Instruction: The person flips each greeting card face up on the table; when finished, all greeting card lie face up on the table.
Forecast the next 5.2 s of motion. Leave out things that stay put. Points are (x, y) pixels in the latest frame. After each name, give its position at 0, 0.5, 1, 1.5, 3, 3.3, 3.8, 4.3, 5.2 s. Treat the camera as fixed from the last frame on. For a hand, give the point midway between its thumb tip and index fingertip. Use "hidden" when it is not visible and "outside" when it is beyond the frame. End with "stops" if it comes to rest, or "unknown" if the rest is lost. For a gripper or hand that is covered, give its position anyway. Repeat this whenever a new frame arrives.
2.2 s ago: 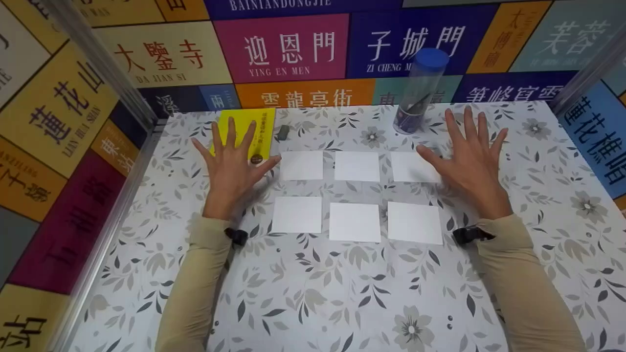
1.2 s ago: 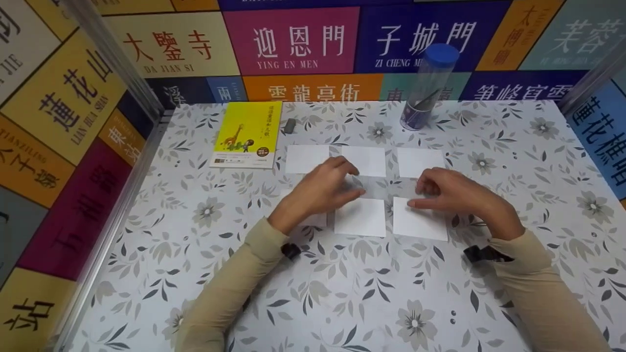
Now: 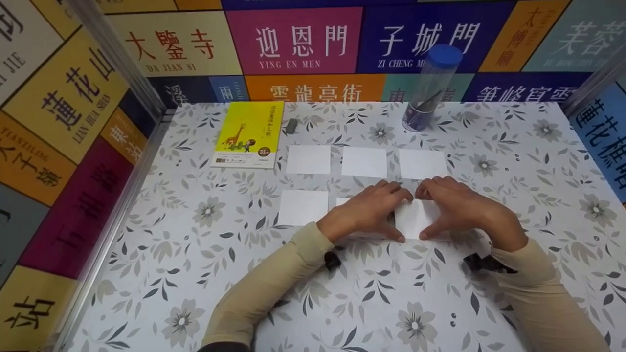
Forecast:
greeting card with red blossom branch: (418, 219) (415, 204) (411, 198) (416, 208) (425, 217) (419, 223) stops
greeting card reading 老师您辛苦了: (360, 234) (360, 234) (360, 234) (360, 234) (360, 234) (360, 234) (360, 216) (360, 215) (358, 204)
left hand: (412, 215) (409, 188) (409, 171) (409, 180) (391, 198) (361, 197) (357, 206) (356, 209) (360, 182)
right hand: (425, 212) (422, 185) (425, 174) (421, 175) (414, 194) (380, 195) (373, 209) (372, 211) (364, 182)

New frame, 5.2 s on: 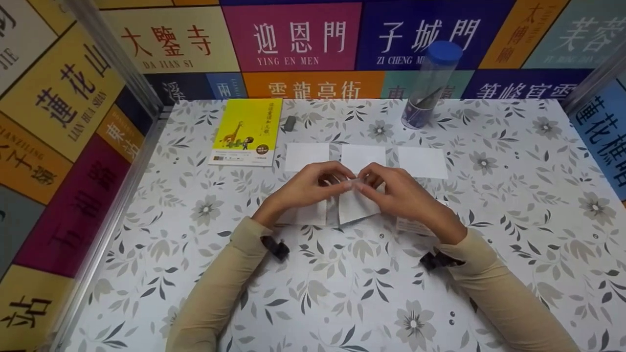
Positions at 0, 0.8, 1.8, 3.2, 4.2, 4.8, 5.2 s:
greeting card reading 老师您辛苦了: (357, 202) (354, 184) (360, 204) (356, 211) stops
greeting card reading 桃李满天下: (307, 214) (307, 214) (307, 214) (307, 214) (301, 203) (296, 188) (295, 200)
left hand: (358, 180) (356, 161) (350, 187) (304, 186) (302, 191) (301, 162) (308, 171)
right hand: (363, 180) (364, 168) (378, 189) (322, 194) (319, 199) (308, 177) (306, 181)

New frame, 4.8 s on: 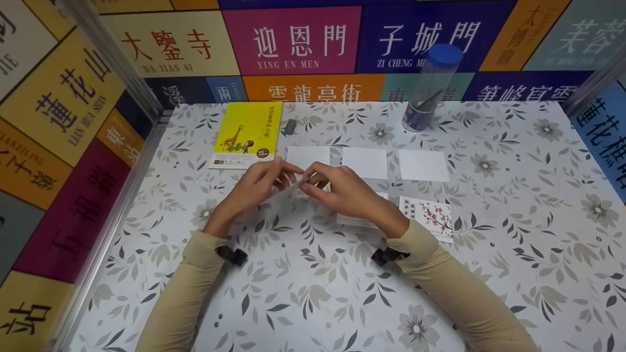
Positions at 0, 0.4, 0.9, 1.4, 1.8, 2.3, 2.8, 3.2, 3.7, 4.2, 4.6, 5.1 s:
left hand: (302, 166) (309, 175) (296, 177) (296, 187) (295, 190) (295, 190) (308, 187) (338, 183) (396, 163) (417, 164) (420, 162) (417, 154)
right hand: (309, 181) (307, 185) (313, 195) (320, 202) (322, 196) (323, 197) (334, 188) (403, 164) (443, 155) stops

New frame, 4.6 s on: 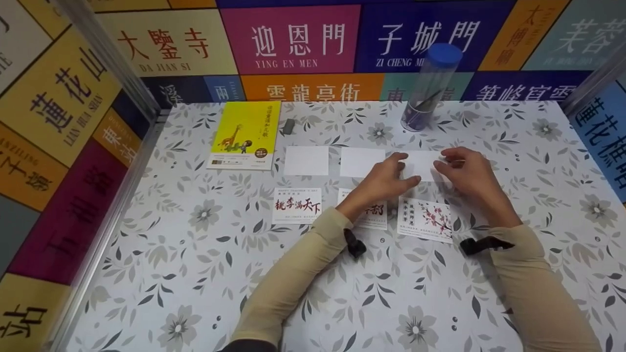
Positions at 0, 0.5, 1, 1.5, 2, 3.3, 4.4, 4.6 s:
greeting card with pink carnations: (422, 165) (421, 164) (423, 154) (428, 152) (426, 165) (424, 167) (435, 164) (435, 164)
left hand: (419, 163) (416, 154) (426, 144) (433, 159) (420, 168) (404, 160) (348, 156) (350, 156)
right hand: (443, 153) (444, 152) (434, 148) (442, 145) (444, 160) (441, 151) (389, 166) (389, 165)

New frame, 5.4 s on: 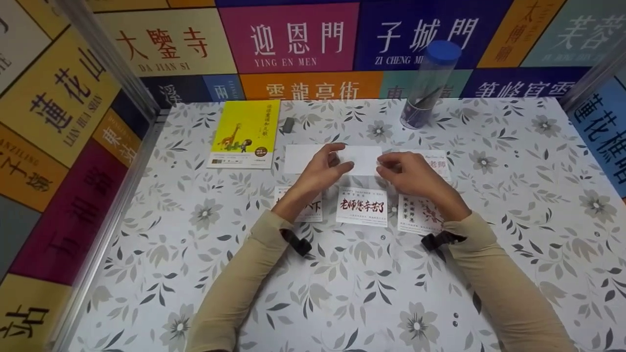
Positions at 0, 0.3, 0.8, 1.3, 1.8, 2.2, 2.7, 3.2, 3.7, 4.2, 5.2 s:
greeting card with sunflowers: (361, 160) (361, 160) (364, 149) (375, 147) (372, 148) (371, 158) stops
left hand: (355, 149) (350, 145) (358, 142) (377, 156) (376, 160) (373, 162) (364, 162) (357, 160) (354, 159) (318, 155) (300, 153)
right hand: (383, 160) (384, 160) (380, 156) (390, 130) (389, 138) (392, 149) (385, 167) (384, 170) (383, 168) (359, 170) (329, 179)

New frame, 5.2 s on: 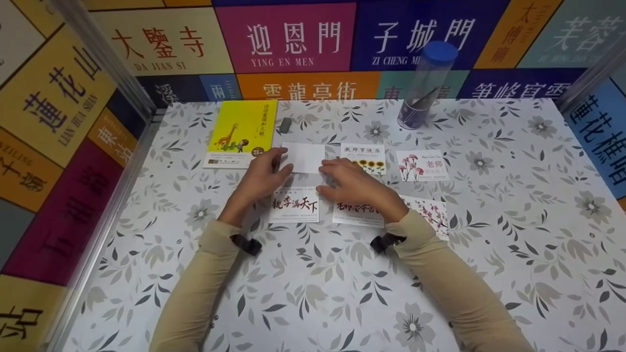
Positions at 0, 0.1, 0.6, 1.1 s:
greeting card reading 师恩难忘: (303, 157) (305, 154) (313, 145) (312, 149)
left hand: (297, 153) (296, 150) (317, 151) (306, 150)
right hand: (326, 180) (325, 178) (315, 150) (333, 139)

